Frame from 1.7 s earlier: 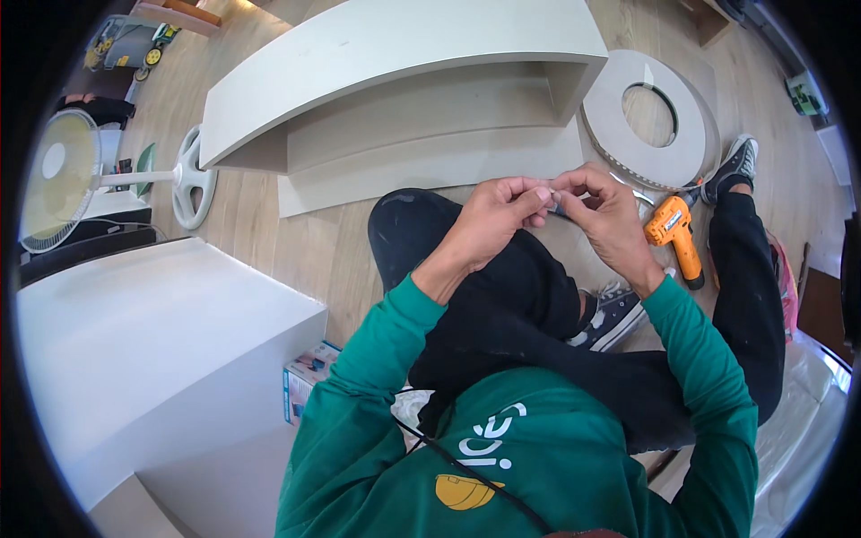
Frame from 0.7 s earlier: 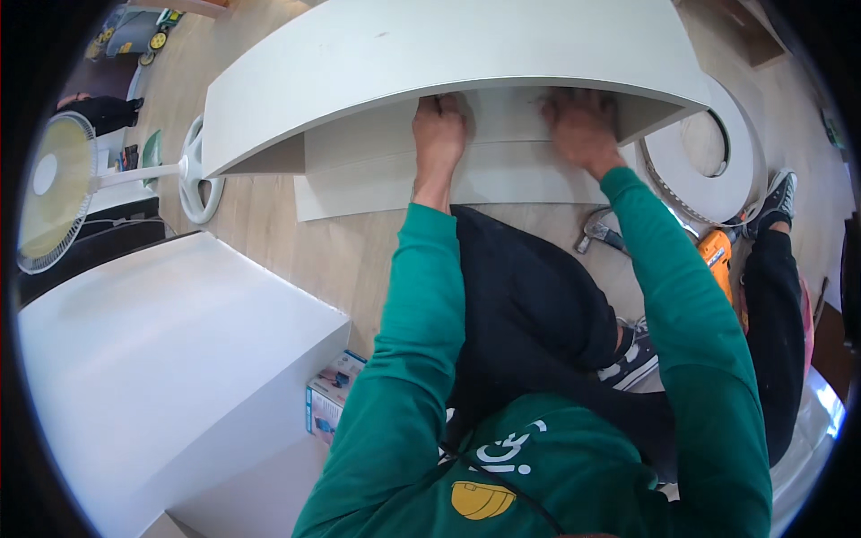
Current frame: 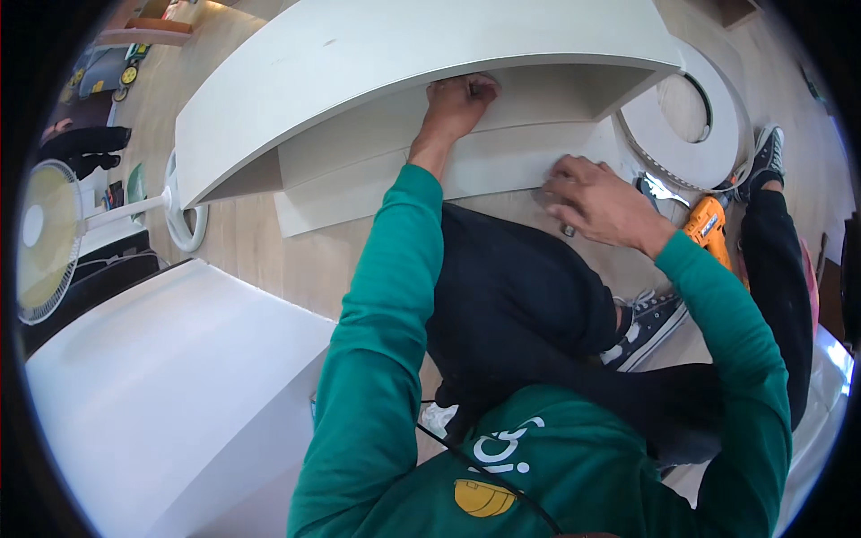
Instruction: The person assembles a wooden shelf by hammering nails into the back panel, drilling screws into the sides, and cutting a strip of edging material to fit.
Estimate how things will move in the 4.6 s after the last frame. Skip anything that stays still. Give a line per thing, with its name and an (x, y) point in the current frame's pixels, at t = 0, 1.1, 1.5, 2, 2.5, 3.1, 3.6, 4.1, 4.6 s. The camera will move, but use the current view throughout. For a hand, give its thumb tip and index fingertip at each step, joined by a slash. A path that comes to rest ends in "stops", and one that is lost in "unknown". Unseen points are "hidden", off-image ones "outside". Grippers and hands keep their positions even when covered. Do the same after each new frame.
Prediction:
claw hammer: (573, 229) (610, 234) (616, 201) (617, 178) (616, 180) (618, 175) (619, 173) (610, 173) (605, 178)
left hand: (491, 89)/(487, 88) (492, 91)/(475, 80) (495, 89)/(480, 79) (493, 87)/(480, 77) (493, 89)/(482, 72) (491, 83)/(475, 68) (488, 82)/(479, 72) (471, 86)/(463, 70) (482, 76)/(471, 65)
right hand: (560, 211)/(555, 191) (618, 257)/(620, 232) (619, 227)/(624, 205) (613, 204)/(621, 191) (610, 208)/(618, 193) (612, 201)/(620, 188) (607, 199)/(617, 187) (604, 195)/(613, 183) (598, 197)/(602, 192)

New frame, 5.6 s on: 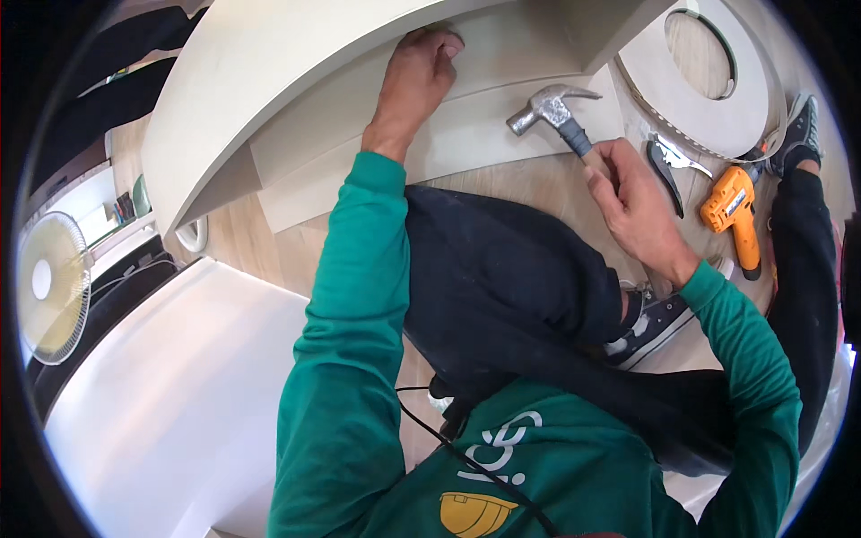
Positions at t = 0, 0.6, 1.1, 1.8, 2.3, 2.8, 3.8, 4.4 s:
claw hammer: (583, 147) (587, 194) (582, 187) (526, 47) (505, 46) (508, 28) (529, 38) (529, 45)
left hand: (446, 48)/(454, 44) (459, 60)/(457, 52) (441, 50)/(443, 49) (439, 40)/(440, 41) (423, 45)/(422, 33) (427, 44)/(424, 33) (460, 49)/(455, 42) (463, 47)/(459, 42)
right hand: (592, 174)/(598, 161) (598, 216)/(603, 197) (604, 214)/(608, 193) (541, 75)/(538, 37) (532, 74)/(512, 36) (533, 56)/(514, 18) (551, 64)/(540, 27) (546, 71)/(535, 31)

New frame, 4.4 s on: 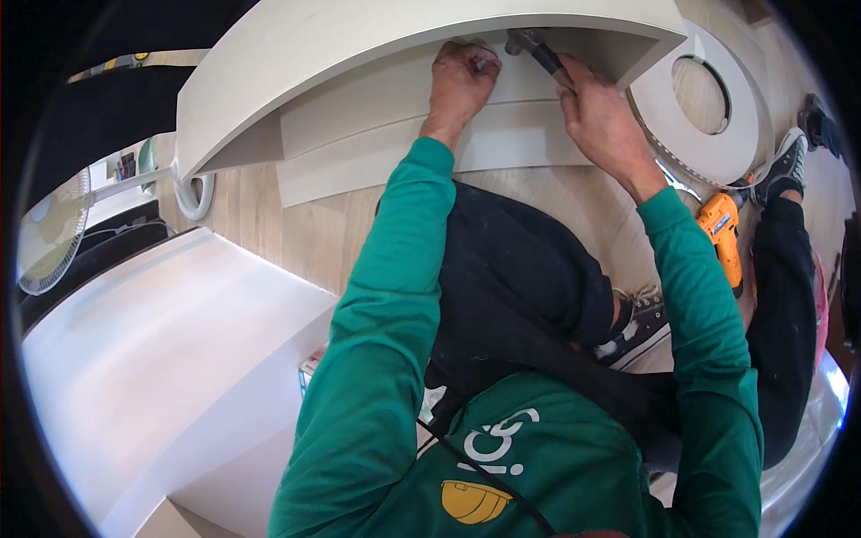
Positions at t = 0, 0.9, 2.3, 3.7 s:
claw hammer: (556, 69) (533, 70) (587, 147) (671, 296)
left hand: (496, 63)/(493, 58) (477, 69)/(463, 52) (480, 68)/(475, 63) (681, 170)/(677, 152)
right hand: (568, 91)/(563, 58) (558, 101)/(543, 61) (595, 169)/(599, 156) (704, 204)/(699, 171)

